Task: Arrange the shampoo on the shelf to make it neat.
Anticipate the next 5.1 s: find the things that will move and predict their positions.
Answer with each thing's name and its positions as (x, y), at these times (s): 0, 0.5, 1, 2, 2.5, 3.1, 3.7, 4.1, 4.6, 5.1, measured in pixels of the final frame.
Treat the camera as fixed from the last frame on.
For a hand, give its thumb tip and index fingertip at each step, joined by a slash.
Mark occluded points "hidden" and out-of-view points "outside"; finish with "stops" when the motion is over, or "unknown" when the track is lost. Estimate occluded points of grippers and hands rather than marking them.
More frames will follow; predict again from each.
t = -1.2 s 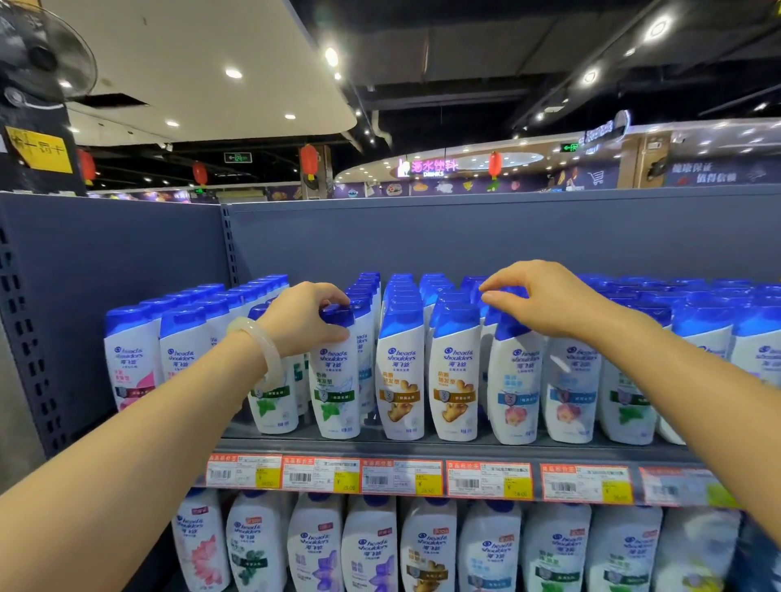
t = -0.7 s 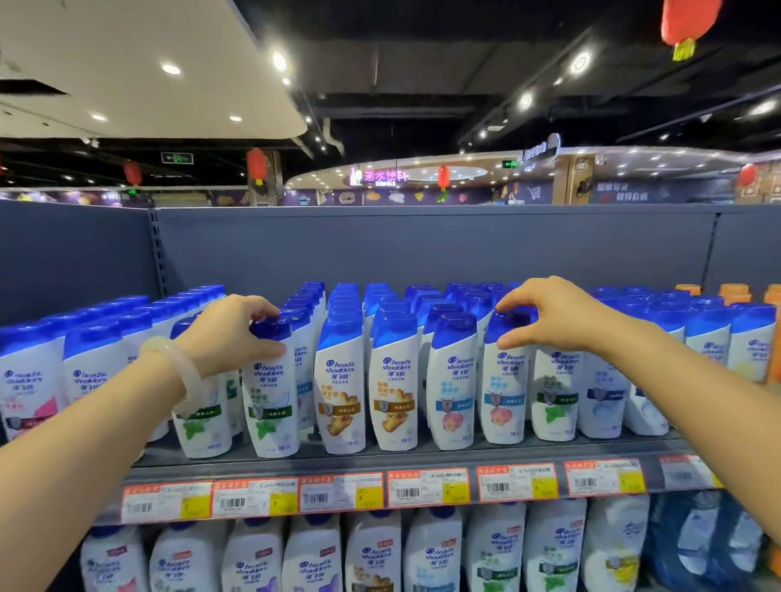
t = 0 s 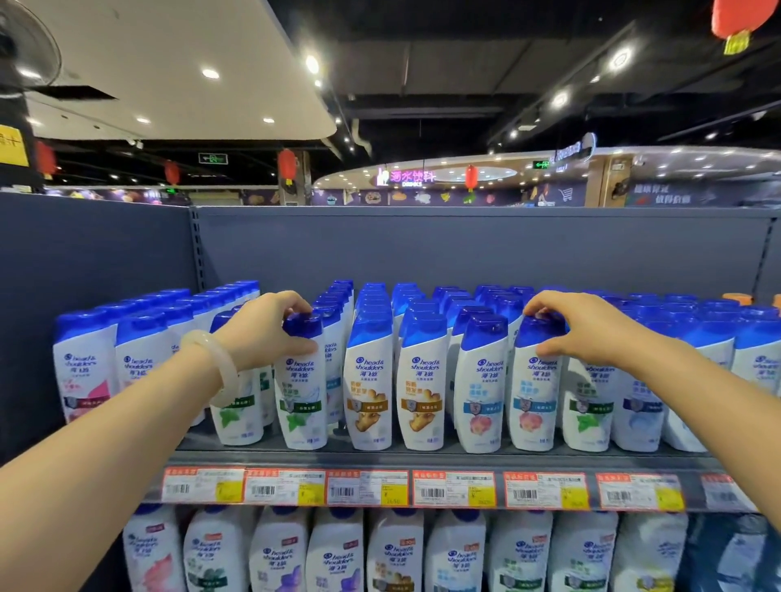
white shampoo bottle with blue cap and green mint label: (300, 383) (304, 379) (300, 375) (457, 468) (572, 387) (535, 380) (536, 383) (540, 390) stops
white shampoo bottle with blue cap and light blue label with pink fruit: (535, 383) (535, 382) (535, 382) (568, 387) outside outside (764, 435) (678, 421) (358, 388) (305, 371)
left hand: (316, 341)/(314, 304) (338, 370)/(272, 315) (336, 415)/(276, 387) (508, 537)/(442, 464) (621, 437)/(555, 390) (561, 415)/(495, 386) (564, 432)/(504, 403) (627, 457)/(567, 407) (388, 429)/(314, 399) (331, 407)/(287, 387)
right hand: (534, 351)/(520, 315) (523, 353)/(537, 281) (519, 413)/(571, 382) (561, 386)/(565, 336) outside outside (745, 435)/(743, 367) (659, 423)/(647, 356) (347, 369)/(333, 299) (280, 360)/(279, 308)

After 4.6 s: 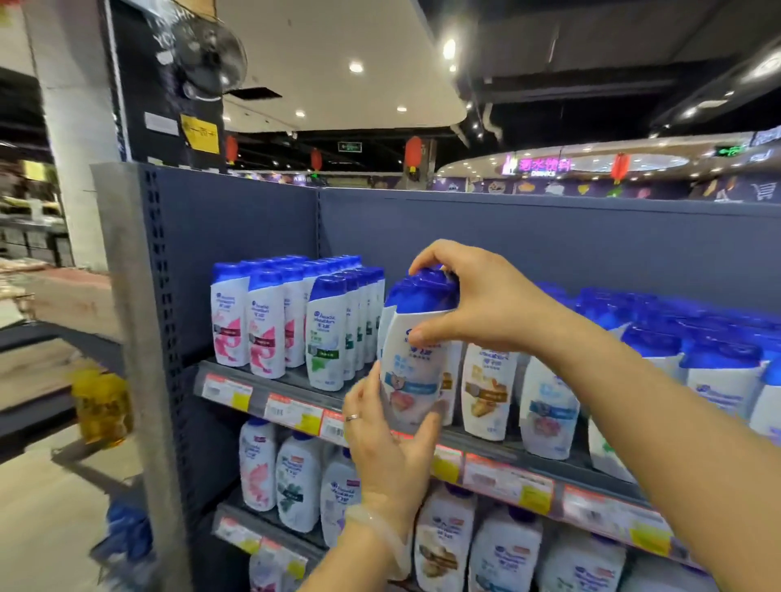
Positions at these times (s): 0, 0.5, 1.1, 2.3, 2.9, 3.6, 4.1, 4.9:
white shampoo bottle with blue cap and green mint label: (625, 421) (625, 421) (625, 421) (625, 421) (625, 421) (627, 404) (623, 401) (622, 398)
white shampoo bottle with blue cap and light blue label with pink fruit: (415, 356) (379, 337) (387, 342) (395, 344) stops
left hand: (440, 402)/(381, 362) (400, 376)/(367, 351) (411, 382)/(382, 357) (451, 322)/(443, 276) (427, 314)/(417, 269) (676, 350)/(658, 330) (666, 346)/(656, 324) (603, 304)/(585, 257)
right hand: (405, 335)/(403, 272) (360, 323)/(367, 278) (377, 327)/(393, 293) (605, 333)/(617, 300) (678, 316)/(672, 295) (704, 365)/(697, 331) (706, 364)/(691, 331) (686, 304)/(688, 283)

